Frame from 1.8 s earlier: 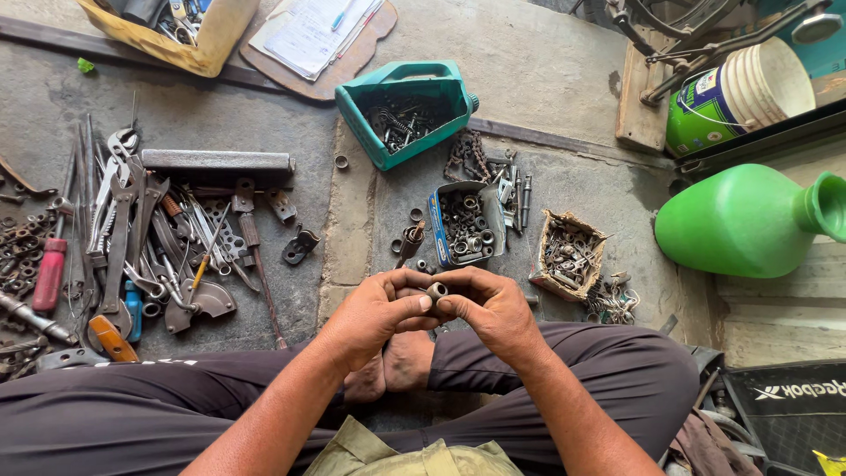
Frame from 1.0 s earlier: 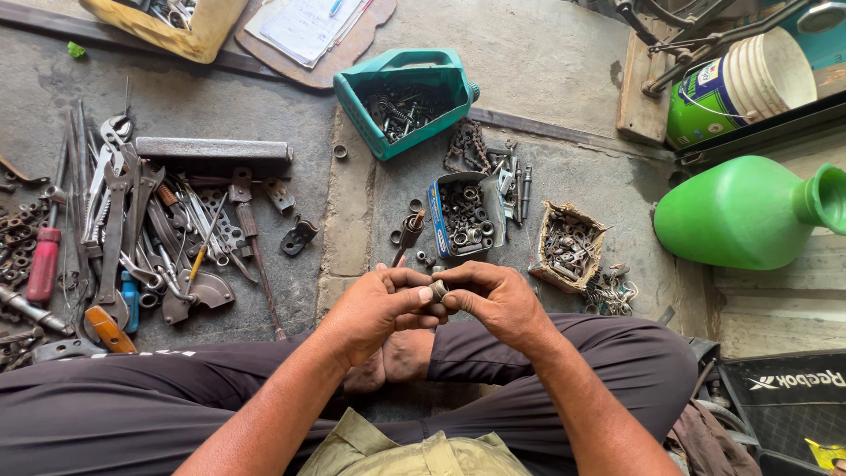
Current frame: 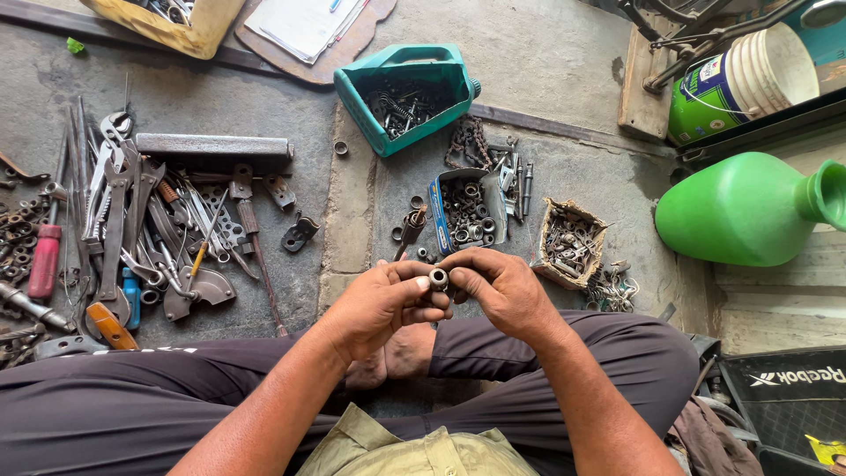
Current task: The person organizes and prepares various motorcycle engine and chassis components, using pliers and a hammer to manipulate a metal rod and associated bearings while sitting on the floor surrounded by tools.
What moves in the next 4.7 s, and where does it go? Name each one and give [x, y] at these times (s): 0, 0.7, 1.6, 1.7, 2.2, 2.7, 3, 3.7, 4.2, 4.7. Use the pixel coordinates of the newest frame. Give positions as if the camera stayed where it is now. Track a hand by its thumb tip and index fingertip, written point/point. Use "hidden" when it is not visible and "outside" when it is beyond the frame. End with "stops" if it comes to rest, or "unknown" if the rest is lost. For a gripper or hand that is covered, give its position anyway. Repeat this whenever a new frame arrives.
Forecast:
small round metal bushing: [439, 278] [439, 276] [427, 277] [424, 281] [435, 279] [435, 276] [435, 276] [421, 204] [418, 234] [419, 244]
metal rod with ribbed sleeve: [411, 229] [411, 229] [411, 229] [411, 229] [411, 229] [411, 229] [411, 229] [404, 227] [402, 242] [409, 260]
left hand: [426, 279]/[441, 278] [429, 277]/[439, 271] [421, 282]/[426, 272] [415, 290]/[421, 279] [430, 283]/[434, 275] [429, 281]/[434, 270] [426, 275]/[424, 270] [418, 235]/[411, 199] [426, 249]/[422, 222] [425, 271]/[424, 224]
right hand: [449, 273]/[440, 268] [448, 289]/[440, 263] [440, 283]/[430, 258] [440, 290]/[429, 265] [444, 288]/[435, 263] [442, 285]/[435, 259] [439, 286]/[432, 261] [427, 212]/[425, 188] [427, 243]/[419, 223] [422, 272]/[421, 253]

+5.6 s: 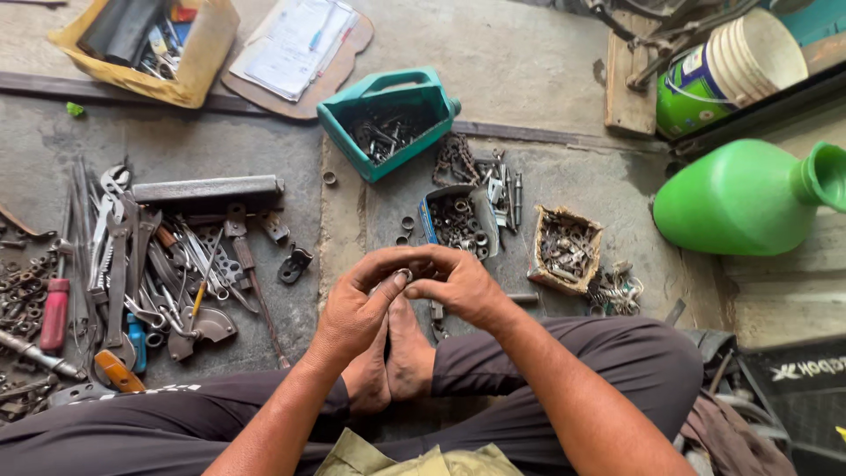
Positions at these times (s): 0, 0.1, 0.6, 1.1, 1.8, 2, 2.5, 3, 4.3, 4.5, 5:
small round metal bushing: [404, 275] [406, 275] [416, 275] [412, 280] [431, 290] stops
metal rod with ribbed sleeve: [396, 279] [398, 279] [406, 282] [401, 285] [405, 297] stops
steel hammer: [509, 299] [509, 299] [509, 299] [509, 299] [509, 299] [459, 302] [453, 302] [472, 261] [434, 294] [454, 262] [481, 263]
silver slip-joint pliers: [439, 331] [439, 331] [439, 341] [455, 295] [398, 335] [351, 333] [366, 293] [379, 288] [381, 314] [384, 305] [396, 301]
left hand: [405, 278]/[412, 256] [409, 280]/[414, 259] [416, 285]/[416, 262] [420, 288]/[413, 266] [387, 379]/[384, 371] [341, 360]/[313, 369] [333, 339]/[334, 304] [349, 323]/[343, 295] [357, 337]/[343, 299] [351, 337]/[338, 303] [362, 340]/[357, 292]
right hand: [413, 292]/[402, 261] [426, 280]/[420, 262] [438, 344]/[450, 330] [455, 301]/[455, 299] [435, 325]/[430, 314] [467, 311]/[468, 288] [463, 298]/[456, 292] [485, 285]/[492, 286] [448, 318]/[456, 291] [468, 306]/[479, 292] [483, 303]/[491, 294]

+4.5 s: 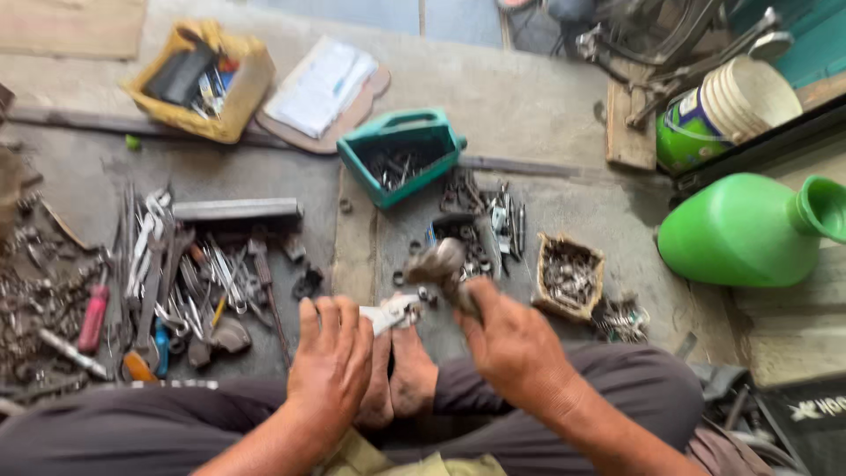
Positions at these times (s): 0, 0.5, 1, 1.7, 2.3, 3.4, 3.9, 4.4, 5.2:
small round metal bushing: [412, 309] [412, 309] [412, 309] [412, 309] hidden [384, 288] [342, 272] [328, 257] hidden
metal rod with ribbed sleeve: [394, 295] [394, 295] [394, 295] [394, 295] [394, 295] [372, 289] [321, 266] [303, 232] [326, 344]
steel hammer: [449, 278] [478, 281] [470, 288] [469, 280] [446, 294] [475, 326] stops
silver slip-joint pliers: [386, 316] [396, 314] [398, 314] [394, 314] [349, 304] [328, 324] [317, 335] stops
small metal clevis bracket: [292, 247] [292, 247] [292, 247] [292, 247] [292, 247] [292, 247] [292, 247] [279, 245] [261, 360]
left hand: [356, 345]/[346, 313] [365, 349]/[363, 303] [364, 345]/[361, 337] [358, 355]/[355, 351] [319, 351]/[318, 335] [324, 338]/[316, 337] [299, 283]/[280, 278] [292, 248]/[271, 243] [265, 361]/[262, 349]
right hand: [461, 318]/[471, 306] [477, 318]/[486, 312] [473, 328]/[486, 314] [477, 335]/[496, 313] [470, 323]/[472, 308] [380, 305]/[370, 291] [351, 291]/[342, 281] [343, 289]/[335, 268] [316, 372]/[301, 344]

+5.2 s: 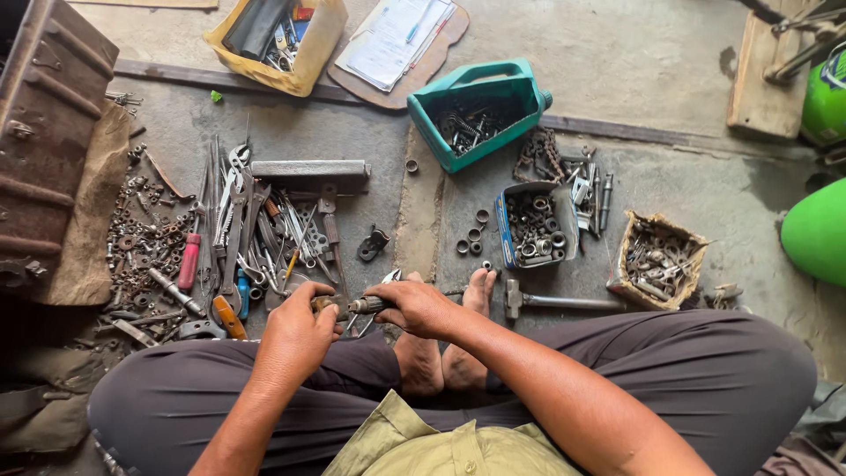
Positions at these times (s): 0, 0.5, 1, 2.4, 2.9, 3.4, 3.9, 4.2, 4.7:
metal rod with ribbed sleeve: [383, 303] [390, 319] [397, 312] [391, 310] [401, 313] [394, 307] [381, 302] stops
small metal clevis bracket: [330, 305] [334, 322] [336, 325] [337, 316] [344, 327] [341, 328] [338, 314] stops
left hand: [334, 306]/[332, 294] [341, 320]/[335, 310] [340, 327]/[337, 319] [330, 318]/[330, 306] [341, 323]/[337, 325] [338, 317]/[343, 344] [335, 300]/[345, 321] stops
right hand: [379, 321]/[368, 294] [380, 339]/[371, 310] [383, 336]/[378, 298] [384, 313]/[373, 305] [359, 343]/[345, 306] [371, 335]/[364, 308] [373, 325]/[365, 302] stops

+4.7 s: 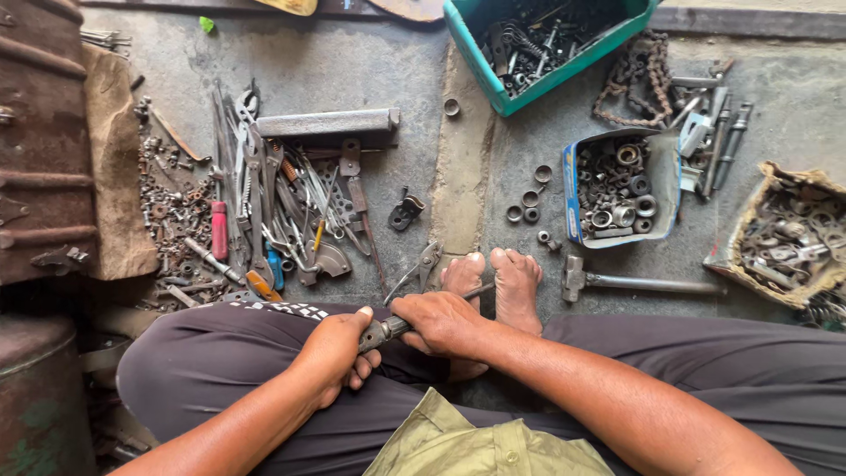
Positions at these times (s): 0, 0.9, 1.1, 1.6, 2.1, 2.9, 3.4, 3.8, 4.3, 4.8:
metal rod with ribbed sleeve: [423, 315] [431, 316] [434, 316] [439, 321] [430, 320] [416, 313] [403, 317] [391, 327] [438, 308] [442, 309]
left hand: [365, 309]/[377, 336] [370, 313]/[382, 340] [369, 313]/[381, 341] [369, 316]/[380, 349] [360, 317]/[376, 342] [349, 311]/[368, 336] [343, 316]/[361, 336] [349, 316]/[370, 332] [358, 311]/[374, 333] [360, 311]/[373, 337]
right hand: [407, 340]/[400, 313] [489, 241]/[485, 234] [489, 244]/[486, 238] [643, 170]/[641, 166] [529, 217]/[524, 207] [540, 193]/[531, 185] [411, 284]/[401, 273] [371, 336]/[364, 324] [367, 335]/[367, 325] [366, 359]/[363, 339]

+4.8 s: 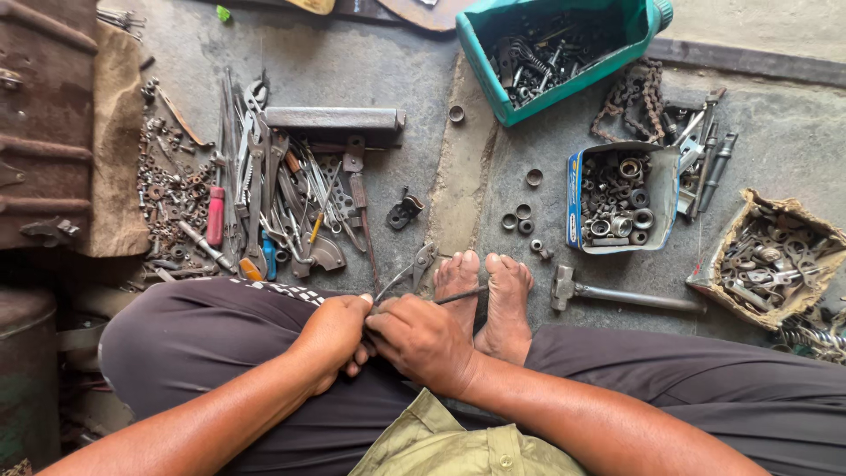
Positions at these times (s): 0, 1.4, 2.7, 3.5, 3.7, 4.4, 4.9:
metal rod with ribbed sleeve: [449, 299] [399, 307] [472, 312] [411, 341] [438, 390] [467, 393] [464, 379]
small metal clevis bracket: hidden [372, 320] hidden [329, 362] [365, 400] [392, 336] [384, 310]
left hand: [365, 297]/[375, 324] [365, 295]/[381, 333] [391, 290]/[381, 354] [324, 368]/[312, 353] [372, 425]/[355, 395] [368, 307]/[382, 316] [347, 280]/[367, 281]
right hand: [371, 342]/[371, 320] [385, 323]/[383, 300] [382, 360]/[379, 331] [424, 350]/[429, 332] [459, 396]/[469, 373] [487, 406]/[495, 395] [468, 389]/[479, 378]

